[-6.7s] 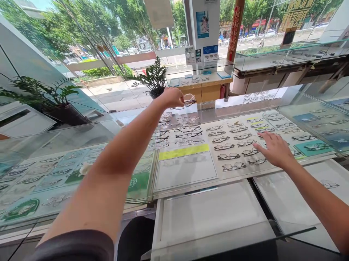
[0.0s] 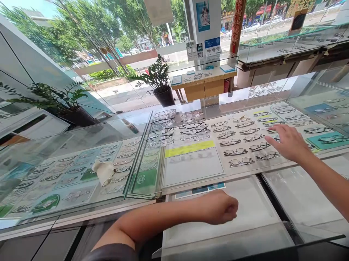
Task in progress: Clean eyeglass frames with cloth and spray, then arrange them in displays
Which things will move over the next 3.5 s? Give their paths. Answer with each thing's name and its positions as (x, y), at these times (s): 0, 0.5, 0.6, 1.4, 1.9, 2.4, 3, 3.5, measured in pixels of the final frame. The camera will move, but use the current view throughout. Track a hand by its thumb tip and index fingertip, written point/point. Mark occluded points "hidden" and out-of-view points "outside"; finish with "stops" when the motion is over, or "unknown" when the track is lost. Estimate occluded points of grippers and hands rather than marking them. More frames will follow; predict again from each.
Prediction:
thin rose-gold eyeglasses: (191, 115) (191, 115) (191, 115) (195, 115) (224, 199) (211, 223) (207, 198) (195, 146)
left hand: (233, 218)/(228, 217) (189, 124)/(188, 127) (186, 118)/(186, 119) (194, 113)/(194, 117) (210, 196)/(226, 189) (206, 211)/(212, 225) (203, 193)/(205, 197) (197, 151)/(196, 151)

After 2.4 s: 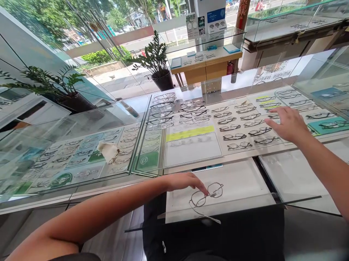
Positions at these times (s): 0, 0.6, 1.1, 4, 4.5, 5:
thin rose-gold eyeglasses: (207, 195) (204, 176) (194, 130) hidden hidden hidden
left hand: (203, 186)/(208, 197) (201, 172)/(203, 176) (196, 135)/(195, 136) unknown

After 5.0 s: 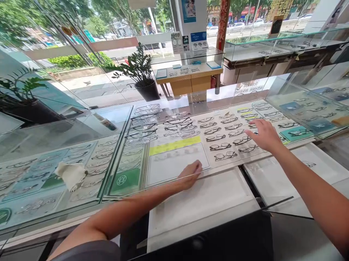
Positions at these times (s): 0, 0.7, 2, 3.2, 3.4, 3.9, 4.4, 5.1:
thin wire-rim eyeglasses: (177, 117) hidden (202, 165) (191, 142) stops
dark-rimmed eyeglasses: (178, 122) (178, 122) (178, 122) (178, 122) (178, 122) (178, 122) (182, 121) (191, 135)
black-rimmed eyeglasses: (179, 128) (179, 128) (179, 128) (179, 128) (179, 128) (179, 128) (182, 127) (191, 144)

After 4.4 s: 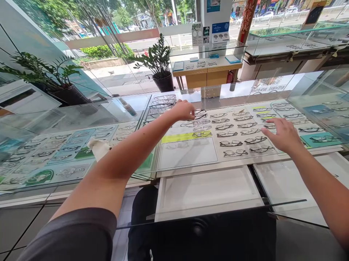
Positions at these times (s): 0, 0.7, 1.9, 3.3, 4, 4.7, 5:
dark-rimmed eyeglasses: (196, 112) (208, 124) (208, 141) (208, 141) (204, 142) stops
black-rimmed eyeglasses: (196, 117) (209, 130) (208, 145) (207, 147) (207, 149) stops
left hand: (193, 118)/(192, 118) (197, 130)/(194, 132) (203, 144)/(204, 146) (204, 147)/(203, 150) (204, 149)/(204, 151) (200, 129)/(198, 132) (198, 127)/(196, 129)

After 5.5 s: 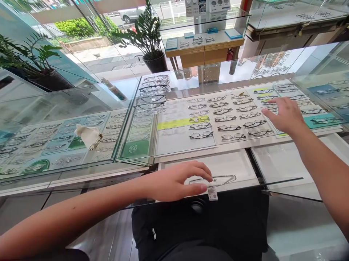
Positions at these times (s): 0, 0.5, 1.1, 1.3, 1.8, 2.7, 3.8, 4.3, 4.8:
silver eyeglasses with tag: (213, 181) (203, 144) (204, 144) (205, 144) (204, 144) (205, 143) (202, 147) stops
left hand: (208, 189)/(216, 186) (204, 153)/(207, 146) (203, 154)/(204, 147) (202, 151)/(203, 147) (200, 143)/(202, 143) (203, 149)/(204, 147) (53, 137)/(65, 142) (62, 133)/(53, 133) (58, 134)/(53, 134)

